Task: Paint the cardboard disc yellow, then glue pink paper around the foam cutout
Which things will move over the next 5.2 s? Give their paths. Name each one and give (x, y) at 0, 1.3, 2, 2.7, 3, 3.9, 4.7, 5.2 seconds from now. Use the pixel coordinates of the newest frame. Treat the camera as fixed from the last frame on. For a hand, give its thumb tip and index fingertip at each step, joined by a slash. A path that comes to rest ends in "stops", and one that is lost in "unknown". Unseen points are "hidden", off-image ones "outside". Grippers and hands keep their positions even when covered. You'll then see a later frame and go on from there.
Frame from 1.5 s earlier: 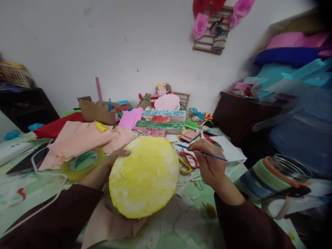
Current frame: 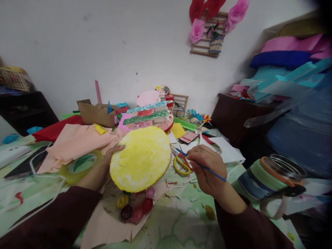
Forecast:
cardboard craft with yellow disc: (142, 151) (148, 165) (148, 165) (148, 165) (147, 164) (146, 162) (144, 157) (143, 152)
blue paintbrush: (200, 165) (188, 167) (180, 164) (179, 165) (185, 163) (189, 164) (190, 168) (194, 164)
left hand: (128, 149)/(135, 146) (135, 155)/(143, 143) (134, 155)/(143, 143) (133, 154)/(144, 143) (133, 154)/(143, 143) (132, 153)/(142, 145) (131, 150)/(138, 141) (130, 150)/(136, 143)
right hand: (191, 161)/(185, 164) (181, 164)/(176, 163) (176, 163)/(173, 161) (175, 163)/(172, 161) (180, 162)/(176, 162) (183, 161)/(179, 161) (184, 164)/(179, 165) (188, 162)/(183, 162)

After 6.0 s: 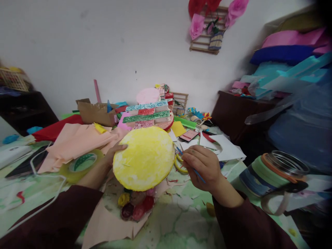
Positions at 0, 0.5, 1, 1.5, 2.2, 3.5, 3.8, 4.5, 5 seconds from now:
cardboard craft with yellow disc: (144, 151) (142, 145) (143, 144) (143, 142) (142, 137) stops
blue paintbrush: (189, 163) (187, 166) (190, 163) (191, 161) (181, 166) (173, 180) (168, 188) (183, 171) (185, 167)
left hand: (130, 149)/(137, 140) (128, 145)/(135, 140) (128, 143)/(135, 140) (127, 142)/(134, 140) (127, 139)/(132, 135) stops
right hand: (183, 161)/(179, 162) (182, 165)/(177, 165) (185, 159)/(180, 161) (186, 159)/(180, 161) (176, 166)/(172, 168) (167, 178)/(160, 179) (162, 186)/(156, 187) (177, 170)/(170, 174) (181, 166)/(174, 169)

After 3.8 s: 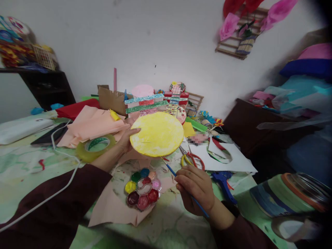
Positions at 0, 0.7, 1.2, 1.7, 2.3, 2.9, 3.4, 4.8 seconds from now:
cardboard craft with yellow disc: (156, 130) (156, 131) (156, 132) (159, 135) (164, 142) (164, 135) (163, 144) (165, 152)
blue paintbrush: (185, 187) (202, 173) (203, 169) (235, 160) (227, 152) (205, 140) (209, 129) (212, 130)
left hand: (142, 130)/(146, 127) (142, 131)/(147, 129) (143, 131)/(147, 129) (145, 134)/(147, 125) (152, 142)/(149, 124) (153, 142)/(147, 120) (146, 135)/(154, 132) (153, 142)/(157, 136)
right hand: (178, 183)/(173, 183) (195, 171)/(188, 173) (198, 167)/(192, 169) (227, 155)/(219, 154) (219, 150)/(212, 149) (201, 142)/(194, 140) (211, 124)/(204, 129) (221, 123)/(212, 130)

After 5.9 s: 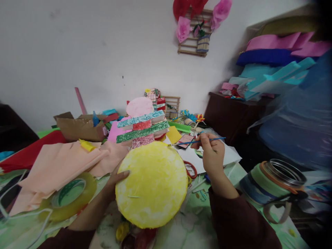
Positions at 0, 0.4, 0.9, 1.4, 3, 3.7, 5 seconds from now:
cardboard craft with yellow disc: (151, 175) (151, 176) (152, 177) (152, 177) (151, 176) (147, 171) (142, 164)

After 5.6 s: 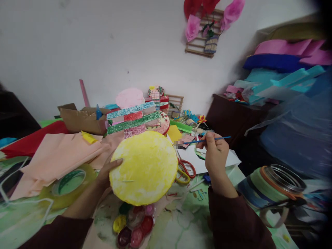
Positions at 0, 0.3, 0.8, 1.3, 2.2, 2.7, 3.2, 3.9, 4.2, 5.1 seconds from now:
cardboard craft with yellow disc: (143, 160) (143, 159) (144, 161) (147, 163) (146, 162) (148, 162) (147, 162) (144, 155) (140, 148) (143, 152)
blue paintbrush: (202, 141) (202, 142) (210, 141) (180, 143) (171, 141) (196, 137) (171, 147) (206, 133) (215, 136) (144, 162)
left hand: (127, 160)/(129, 146) (127, 161)/(129, 146) (128, 161)/(129, 146) (129, 162)/(131, 146) (129, 163)/(128, 146) (130, 163)/(129, 146) (131, 164)/(128, 146) (127, 161)/(122, 143) (124, 156)/(116, 141) (129, 159)/(120, 143)
right hand: (207, 131)/(202, 140) (208, 131)/(202, 140) (212, 132)/(205, 142) (175, 149)/(172, 149) (171, 152)/(169, 154) (189, 141)/(188, 142) (167, 153)/(167, 156) (199, 137)/(199, 139) (208, 140)/(208, 141) (143, 176)/(144, 179)

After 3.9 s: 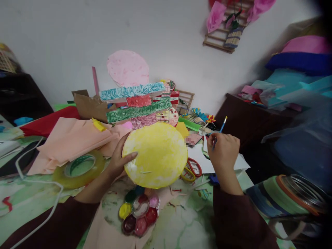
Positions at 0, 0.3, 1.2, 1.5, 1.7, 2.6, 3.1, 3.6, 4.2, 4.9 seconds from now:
cardboard craft with yellow disc: (153, 149) (150, 141) (153, 145) (151, 142) (152, 144) (158, 159) (157, 159) (156, 158) (153, 152) (150, 145)
blue paintbrush: (219, 133) (229, 138) (154, 155) (208, 135) (236, 132) (210, 143) (211, 143) (215, 139) (221, 141) (221, 141)
left hand: (137, 152)/(132, 135) (134, 148)/(127, 131) (139, 151)/(130, 134) (135, 149)/(128, 133) (135, 149)/(130, 134) (139, 159)/(135, 138) stops
right hand: (211, 137)/(211, 139) (221, 141)/(220, 142) (153, 170)/(153, 173) (198, 142)/(197, 143) (224, 136)/(224, 133) (210, 141)/(204, 145) (211, 141)/(205, 146) (221, 135)/(215, 141) (227, 134)/(221, 140) (225, 136)/(220, 140)

